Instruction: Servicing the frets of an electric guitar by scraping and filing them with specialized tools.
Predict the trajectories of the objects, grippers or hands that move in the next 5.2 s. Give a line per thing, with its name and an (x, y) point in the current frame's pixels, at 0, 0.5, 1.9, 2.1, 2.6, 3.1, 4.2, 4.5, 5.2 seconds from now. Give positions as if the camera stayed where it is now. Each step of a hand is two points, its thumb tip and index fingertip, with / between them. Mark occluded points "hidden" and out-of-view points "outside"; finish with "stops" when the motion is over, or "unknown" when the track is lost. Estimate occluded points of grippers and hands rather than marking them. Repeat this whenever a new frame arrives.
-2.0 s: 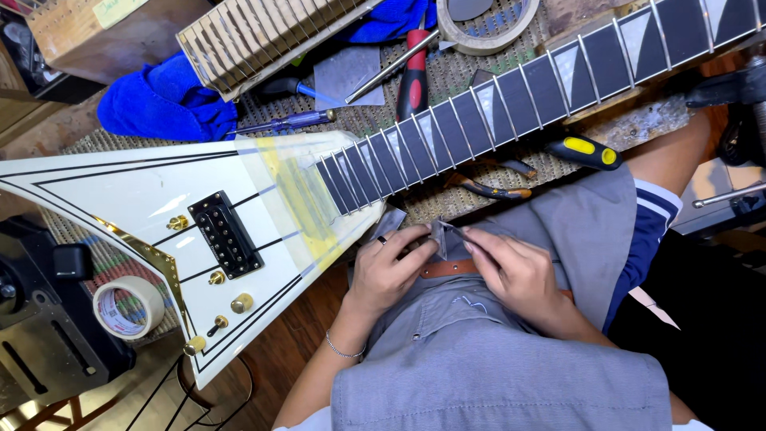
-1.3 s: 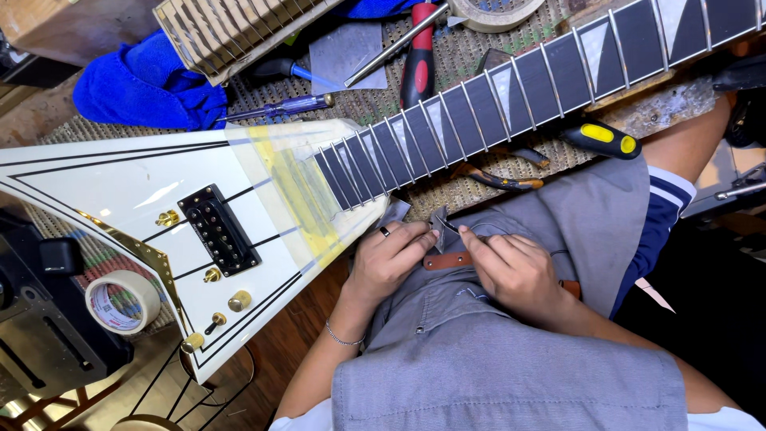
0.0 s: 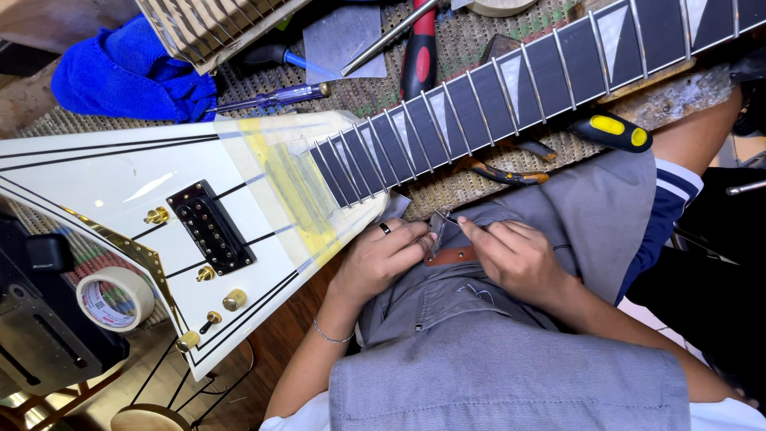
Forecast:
segmented snap-off utility blade: (450, 219) (453, 214) (447, 218) (450, 213) (449, 217) (442, 229) (461, 216) (474, 208) (503, 234)
left hand: (428, 250)/(430, 246) (428, 250)/(429, 244) (426, 251)/(431, 244) (426, 250)/(432, 243) (425, 248)/(434, 242) (429, 247)/(434, 241) (424, 259)/(434, 243) (430, 257)/(439, 250) (434, 241)/(428, 225)
right hand: (474, 233)/(460, 227) (474, 230)/(460, 224) (470, 231)/(454, 226) (471, 229)/(456, 221) (469, 234)/(456, 226) (463, 241)/(455, 240) (473, 231)/(461, 221) (480, 221)/(479, 211) (501, 240)/(503, 240)

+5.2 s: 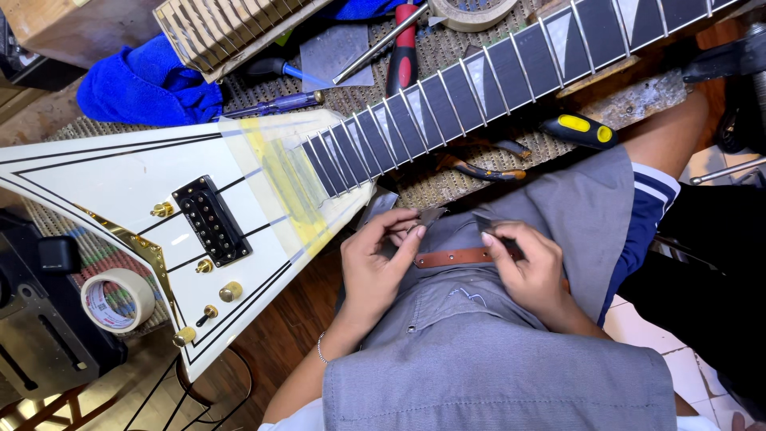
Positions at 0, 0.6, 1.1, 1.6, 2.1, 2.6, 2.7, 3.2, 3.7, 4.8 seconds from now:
segmented snap-off utility blade: (487, 227) (459, 223) (471, 216) (436, 224) (426, 222) (423, 227) (428, 219) (429, 222) (438, 209) (431, 212)
left hand: (419, 228)/(413, 213) (427, 237)/(420, 212) (417, 216)/(417, 202) (415, 224)/(410, 234) (415, 231)/(412, 239) (414, 229)/(413, 238) (414, 230)/(413, 239) (415, 231)/(413, 243) stops
right hand: (485, 233)/(487, 233) (474, 234)/(474, 229) (477, 229)/(477, 220) (448, 243)/(438, 227) (441, 242)/(428, 229) (440, 245)/(428, 235) (440, 243)/(430, 232) (441, 245)/(432, 237) (445, 228)/(438, 221) (442, 234)/(434, 223)

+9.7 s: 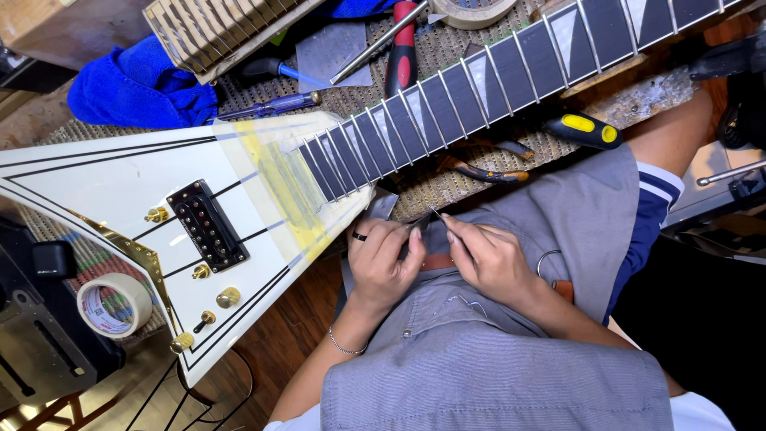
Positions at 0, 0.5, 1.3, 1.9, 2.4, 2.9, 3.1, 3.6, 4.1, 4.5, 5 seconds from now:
small gray metal scraper blade: (420, 224) (417, 229) (435, 242) (452, 245) (449, 233) (429, 220) stops
segmented snap-off utility blade: (439, 215) (466, 215) (489, 230) (473, 211) (479, 203) (443, 235) (440, 235) (439, 226) stops
left hand: (416, 230)/(413, 241) (417, 236)/(422, 227) (427, 239)/(421, 213) (448, 243)/(443, 230) (443, 243)/(440, 260) (425, 231)/(419, 256) (422, 230)/(420, 255) stops
right hand: (451, 236)/(441, 225) (475, 231)/(471, 211) (489, 254)/(496, 211) (478, 232)/(464, 225) (480, 222)/(470, 228) (457, 243)/(448, 239) (457, 244)/(449, 244) (455, 242)/(450, 244) (451, 240)/(447, 244) stops

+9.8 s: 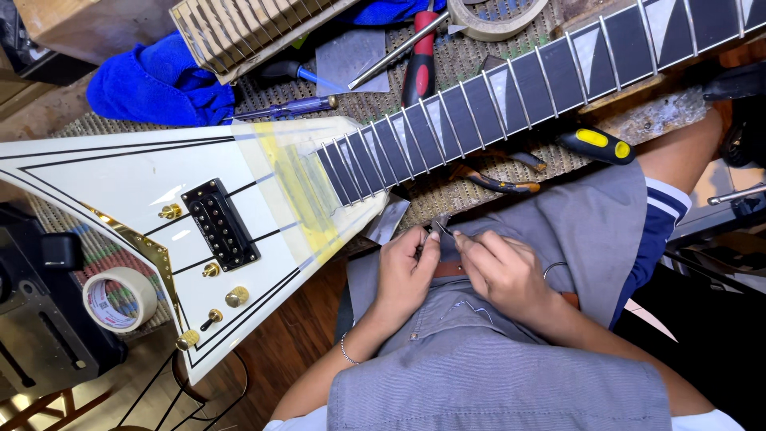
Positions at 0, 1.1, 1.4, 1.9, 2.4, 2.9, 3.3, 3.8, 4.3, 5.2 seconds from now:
small gray metal scraper blade: (438, 224) (439, 224) (437, 224) (438, 224) (438, 224) (442, 240) (447, 243) (468, 246) (475, 261) (465, 262)
segmented snap-off utility blade: (446, 230) (448, 225) (446, 225) (451, 220) (452, 221) (467, 216) (485, 222) (496, 245) stops
left hand: (432, 234)/(425, 261) (434, 235)/(427, 261) (434, 235)/(426, 262) (433, 235)/(426, 260) (433, 235)/(426, 261) (438, 247)/(428, 274) (439, 251)/(434, 277) (457, 256)/(450, 269) (469, 268)/(456, 273) (449, 263)/(456, 249)
right hand: (460, 241)/(458, 246) (462, 241)/(456, 242) (461, 243)/(455, 244) (464, 237)/(459, 240) (463, 236)/(458, 238) (477, 225)/(472, 222) (489, 231)/(488, 231) (504, 256)/(491, 246) (497, 262)/(491, 262) (493, 273)/(492, 266)

